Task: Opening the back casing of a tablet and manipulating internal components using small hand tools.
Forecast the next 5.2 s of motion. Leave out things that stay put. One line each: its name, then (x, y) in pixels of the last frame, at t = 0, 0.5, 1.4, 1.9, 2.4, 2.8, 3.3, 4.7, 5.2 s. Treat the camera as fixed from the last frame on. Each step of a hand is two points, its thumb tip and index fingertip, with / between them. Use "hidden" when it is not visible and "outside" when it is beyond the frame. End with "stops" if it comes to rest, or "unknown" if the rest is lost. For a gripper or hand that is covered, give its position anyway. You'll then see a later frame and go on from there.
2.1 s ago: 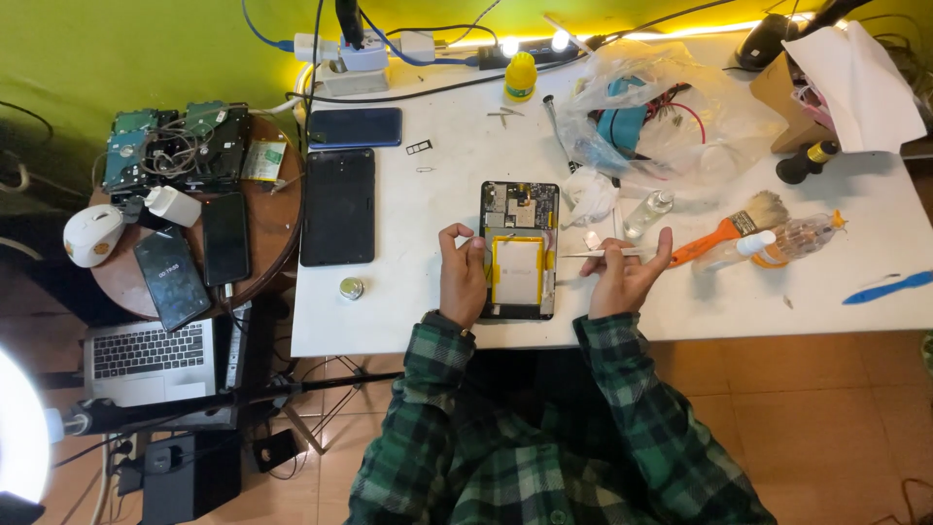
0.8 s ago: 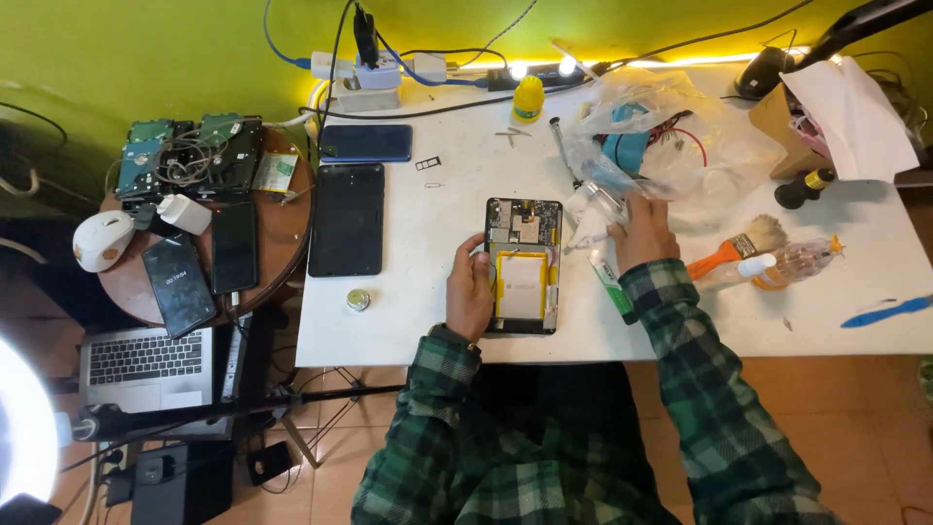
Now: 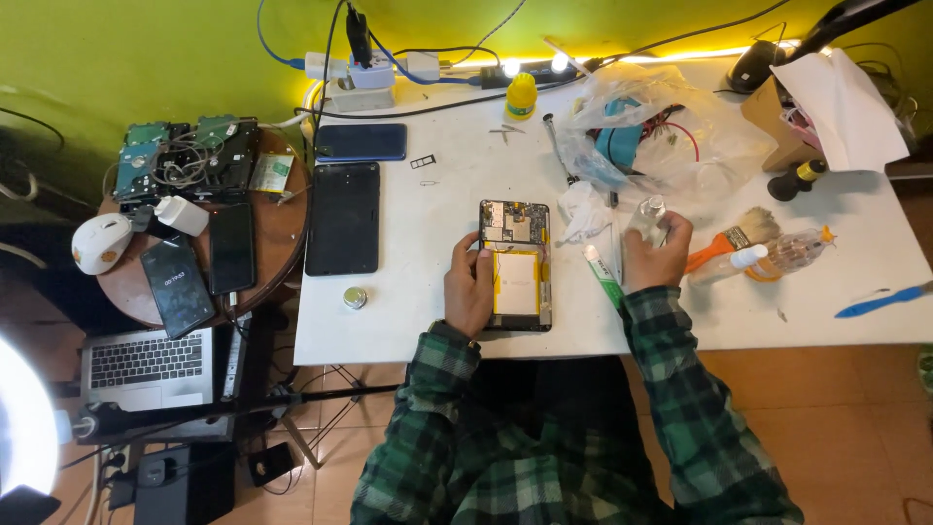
opened tablet with exposed battery: (515, 265) (516, 267) (484, 256) (491, 255) (488, 246) (486, 239) stops
metal tweezers: (625, 248) (673, 264) (593, 246) (587, 242) stops
left hand: (487, 254)/(482, 234) (504, 261)/(485, 234) (508, 267)/(460, 223) (506, 275)/(486, 221) (515, 276)/(482, 223) (518, 265)/(511, 249) (520, 259)/(516, 253) (513, 257)/(513, 252) (512, 257)/(514, 252)
right hand: (633, 235)/(664, 219) (659, 248)/(698, 236) (564, 262)/(568, 239) (588, 233)/(591, 235) (571, 242)/(606, 217) (569, 243)/(623, 215) (566, 244)/(617, 217) stops

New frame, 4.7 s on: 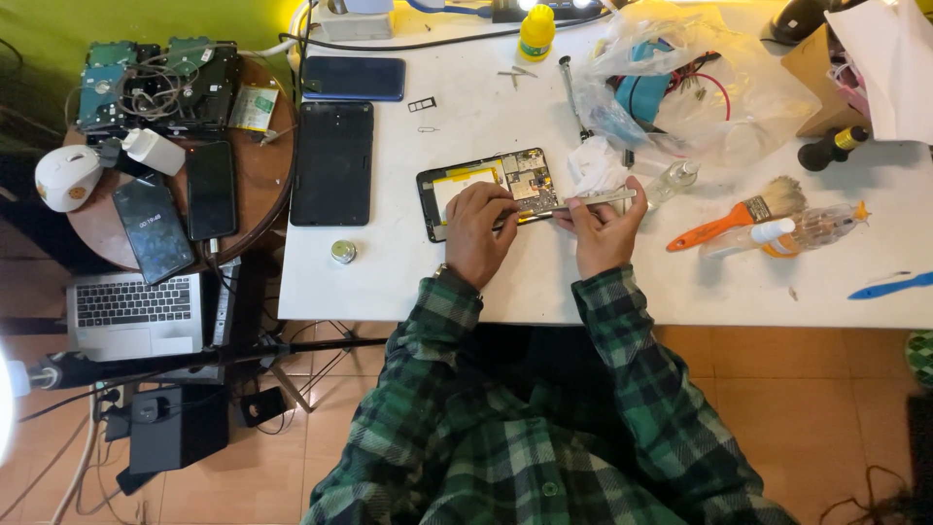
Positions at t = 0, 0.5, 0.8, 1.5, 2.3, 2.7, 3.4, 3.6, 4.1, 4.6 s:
metal tweezers: (596, 200) (595, 199) (594, 201) (597, 214) (590, 224) (577, 217) (569, 214) stops
right hand: (574, 203)/(631, 179) (574, 202)/(630, 180) (574, 200)/(627, 181) (568, 207)/(608, 204) (577, 225)/(580, 216) (569, 216)/(567, 209) (559, 213)/(562, 206) stops

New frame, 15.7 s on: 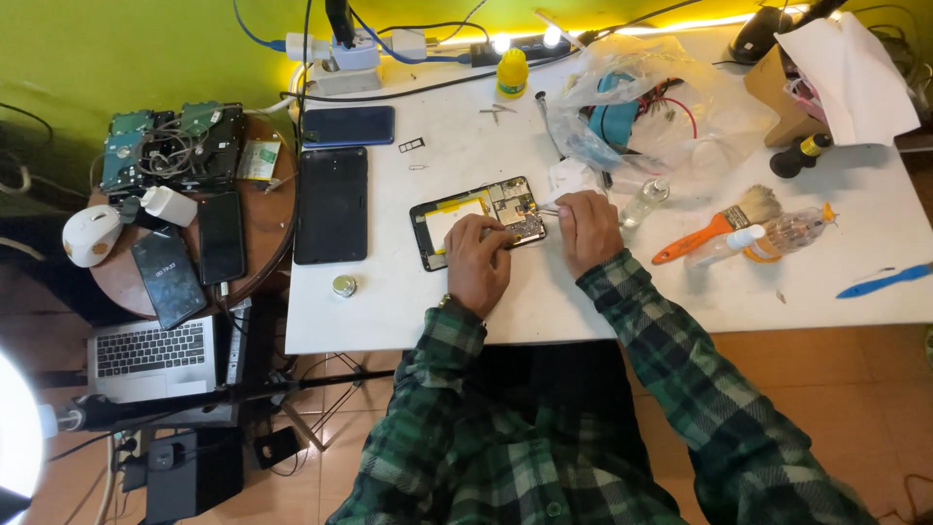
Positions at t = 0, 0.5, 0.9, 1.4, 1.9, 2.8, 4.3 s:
metal tweezers: (555, 210) (594, 193) (570, 235) (558, 220) (561, 221) (560, 218) (548, 239)
left hand: (499, 249)/(512, 242) (504, 249)/(515, 248) (507, 247)/(515, 250) (498, 245)/(513, 242) (530, 231)/(513, 207) (529, 230)/(518, 215) (517, 228)/(512, 217)
right hand: (565, 206)/(561, 203) (593, 202)/(596, 194) (593, 218)/(575, 198) (563, 224)/(561, 206) (559, 222)/(559, 213) (559, 224)/(560, 213) (543, 242)/(541, 230)

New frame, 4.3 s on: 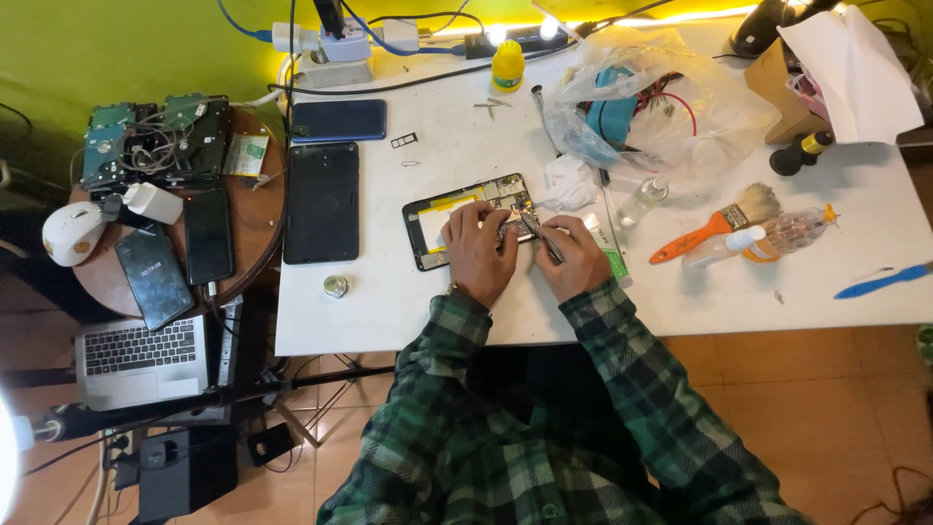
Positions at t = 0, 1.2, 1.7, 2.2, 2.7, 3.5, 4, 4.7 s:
metal tweezers: (544, 238) (542, 238) (539, 235) (541, 233) (536, 239) (563, 229) (563, 232) (553, 220)
left hand: (512, 227)/(507, 215) (508, 227)/(505, 219) (505, 226)/(504, 220) (504, 226)/(503, 221) (502, 227)/(504, 216) (515, 229)/(511, 214) (485, 213)/(458, 177) (490, 250)/(457, 186)
right hand: (539, 241)/(537, 229) (539, 241)/(533, 226) (536, 238)/(533, 224) (535, 234)/(535, 223) (528, 238)/(529, 225) (553, 227)/(558, 215) (553, 231)/(557, 212) (544, 234)/(545, 222)

